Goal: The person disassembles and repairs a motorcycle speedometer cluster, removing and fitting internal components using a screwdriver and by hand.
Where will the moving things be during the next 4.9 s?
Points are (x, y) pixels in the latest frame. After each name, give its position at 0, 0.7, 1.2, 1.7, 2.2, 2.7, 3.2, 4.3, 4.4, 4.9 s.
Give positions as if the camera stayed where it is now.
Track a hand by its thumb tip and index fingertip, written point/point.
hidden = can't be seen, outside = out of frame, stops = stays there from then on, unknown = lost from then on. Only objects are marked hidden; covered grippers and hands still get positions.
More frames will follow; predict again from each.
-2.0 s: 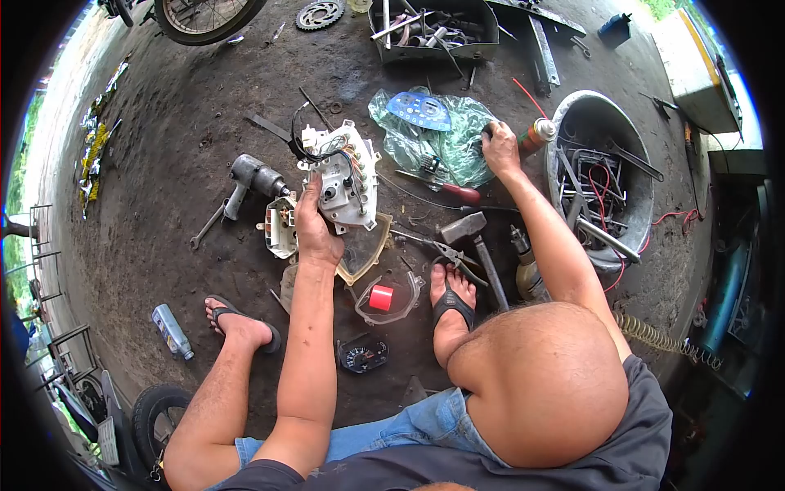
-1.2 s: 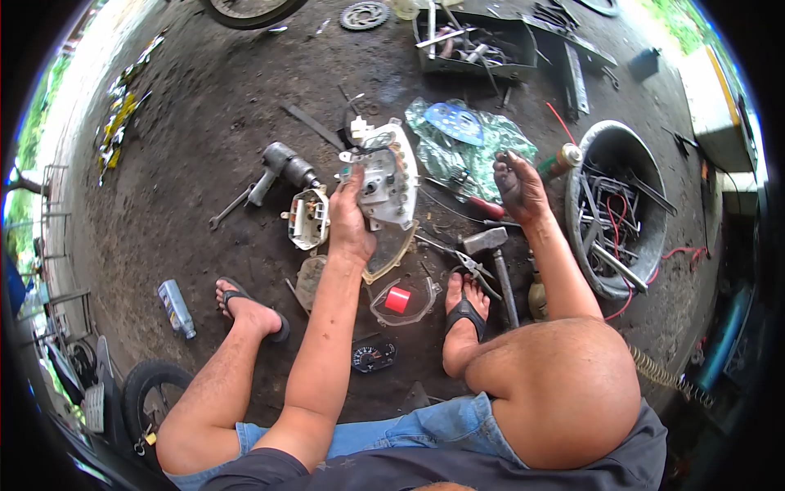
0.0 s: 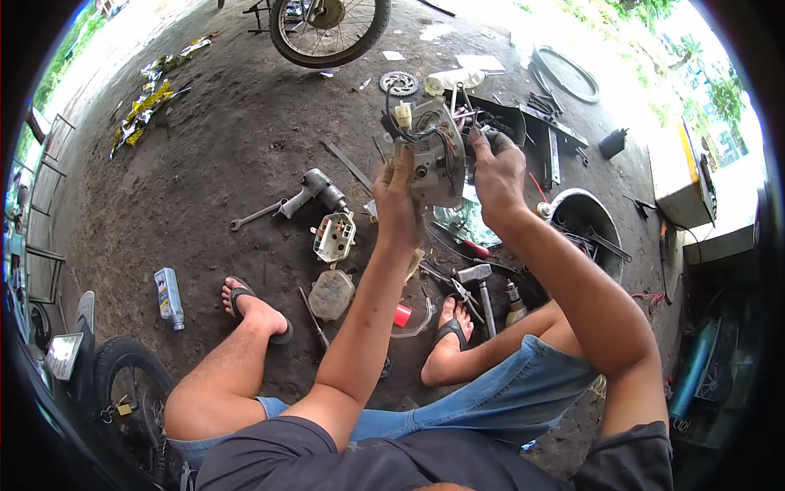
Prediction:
white speedometer housing with wires: (434, 153) (459, 156) (445, 164) (445, 164) (448, 163) (459, 158) (455, 154) (453, 173) stops
left hand: (402, 149)/(415, 147) (396, 158)/(428, 146) (408, 191)/(429, 171) (411, 188)/(434, 173) (418, 189)/(436, 168) (410, 182)/(441, 162) (444, 172)/(439, 161) (441, 173)/(442, 172) stops
right hand: (472, 133)/(469, 145) (504, 114)/(505, 128) (499, 112)/(500, 124) (500, 111)/(500, 125) (501, 111)/(501, 123) (509, 110)/(510, 123) (493, 113)/(496, 111) (465, 172)/(455, 160) stops

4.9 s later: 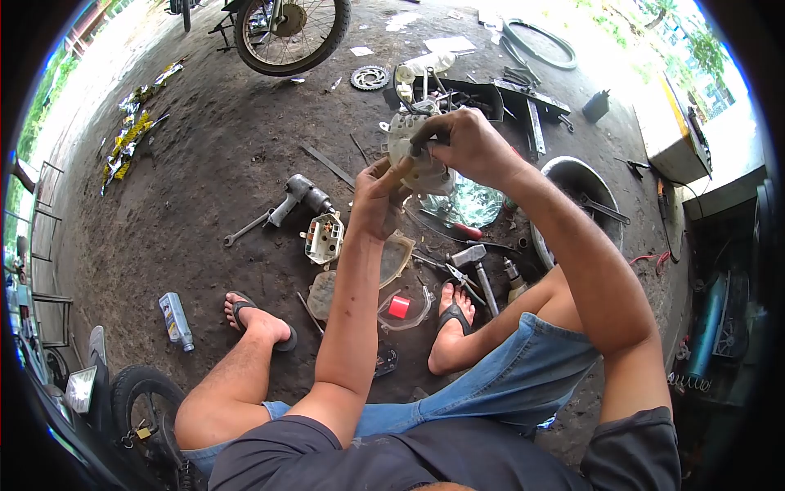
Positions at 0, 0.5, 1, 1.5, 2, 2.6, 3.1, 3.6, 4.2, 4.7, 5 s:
white speedometer housing with wires: (420, 153) (416, 154) (418, 152) (420, 152) (422, 156) (421, 156) (419, 154) (403, 151) (406, 154) (411, 158) (412, 159)
right hand: (429, 149)/(417, 139) (431, 152)/(417, 144) (436, 149)/(426, 138) (439, 149)/(429, 136) (439, 151)/(430, 140) (438, 151)/(430, 139) (433, 137)/(429, 128) (442, 123)/(431, 123) (419, 144)/(414, 132) (420, 159)/(416, 148) (420, 164)/(413, 156)

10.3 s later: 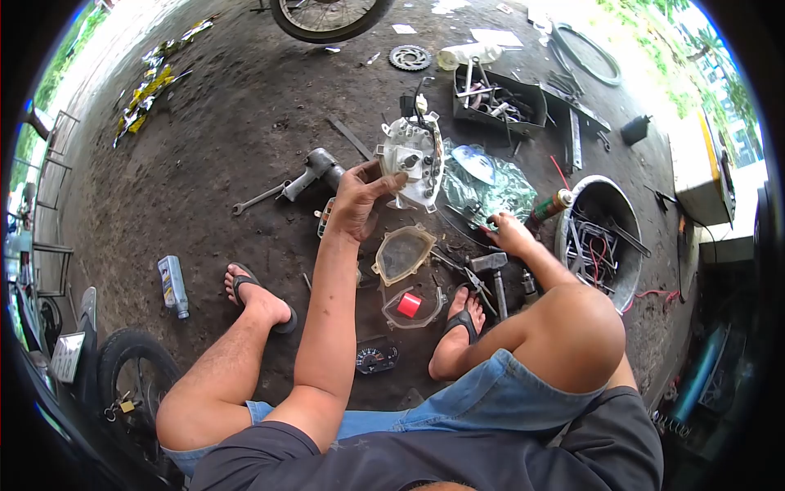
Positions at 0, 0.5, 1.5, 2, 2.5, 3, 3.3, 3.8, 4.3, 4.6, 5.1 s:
white speedometer housing with wires: (412, 160) (413, 162) (413, 163) (419, 161) (413, 145) (419, 146) (423, 146) (432, 150) (430, 146) (431, 141) (428, 135)
red-handled screwdriver: (486, 226) (485, 228) (479, 244) (493, 248) (486, 253) stops
thin dark metal screwdriver: hidden hidden hidden hidden hidden (429, 158) (432, 159) (441, 163) (442, 166) (445, 163) (448, 162)
left hand: (399, 176)/(397, 160) (400, 180)/(399, 165) (401, 182)/(401, 164) (408, 180)/(407, 163) (404, 166)/(403, 148) (415, 165)/(412, 148) (419, 168)/(416, 152) (428, 170)/(426, 157) (432, 173)/(427, 155) (433, 172)/(424, 154) (433, 168)/(421, 151)
right hand: (488, 234)/(492, 223) (493, 239)/(495, 221) (491, 264)/(484, 262) (501, 260)/(505, 258) (548, 216)/(535, 208) (450, 159)/(444, 156) (460, 168)/(452, 165) (467, 169)/(462, 171) (464, 168)/(465, 168) (464, 174)/(467, 169) (469, 165)/(469, 167)

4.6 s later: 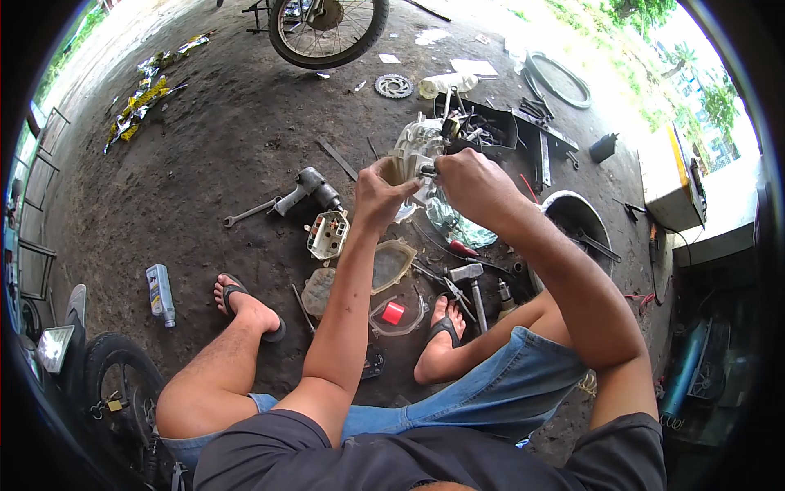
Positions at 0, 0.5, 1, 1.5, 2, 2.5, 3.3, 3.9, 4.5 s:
white speedometer housing with wires: (418, 157) (416, 152) (415, 149) (413, 146) (414, 146) (413, 148) (406, 147) (434, 139) (431, 135)
left hand: (420, 183)/(411, 168) (420, 179)/(409, 166) (419, 175)/(409, 162) (416, 172)/(404, 159) (416, 175)/(405, 162) (415, 175)/(406, 162) (408, 174)/(400, 160) (425, 175)/(427, 142) (431, 182)/(368, 115)
right hand: (446, 182)/(448, 178) (450, 174)/(450, 177) (448, 174)/(450, 171) (454, 173)/(453, 174) (454, 172)/(455, 168) (447, 171)/(449, 172) (453, 175)/(453, 169) (453, 138)/(460, 158) (462, 140)/(463, 148)

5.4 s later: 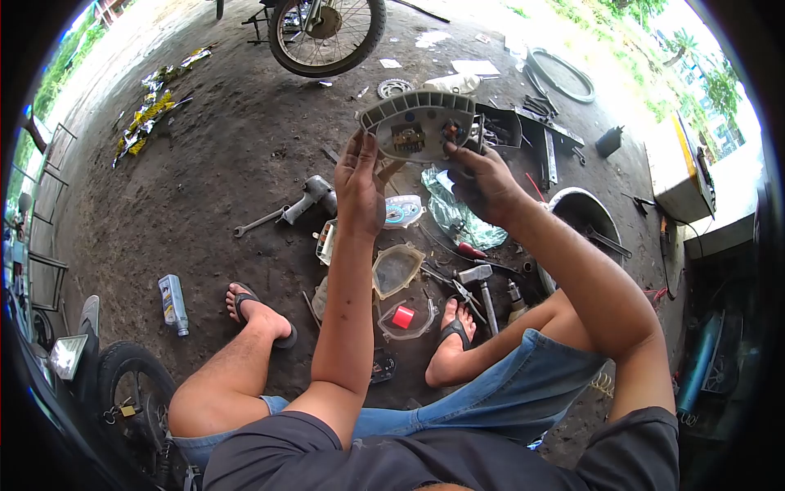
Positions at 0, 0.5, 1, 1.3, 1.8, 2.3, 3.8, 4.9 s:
white speedometer housing with wires: (417, 128) (386, 161) (361, 171) (368, 157) (377, 162) (375, 161) (370, 161) (351, 191)
thin dark metal screwdriver: (481, 135) (439, 164) (422, 171) (431, 154) (431, 162) (431, 161) (430, 166) (468, 126)
left hand: (367, 136)/(378, 124) (347, 157)/(352, 152) (304, 172)/(324, 169) (316, 161)/(330, 161) (331, 159)/(341, 165) (324, 159)/(339, 161) (312, 163)/(330, 166) (343, 177)/(370, 160)
right hand: (446, 145)/(453, 148) (413, 173)/(416, 184) (391, 183)/(398, 197) (403, 172)/(411, 184) (406, 180)/(413, 194) (406, 181)/(416, 196) (403, 192)/(408, 192) (447, 150)/(454, 162)

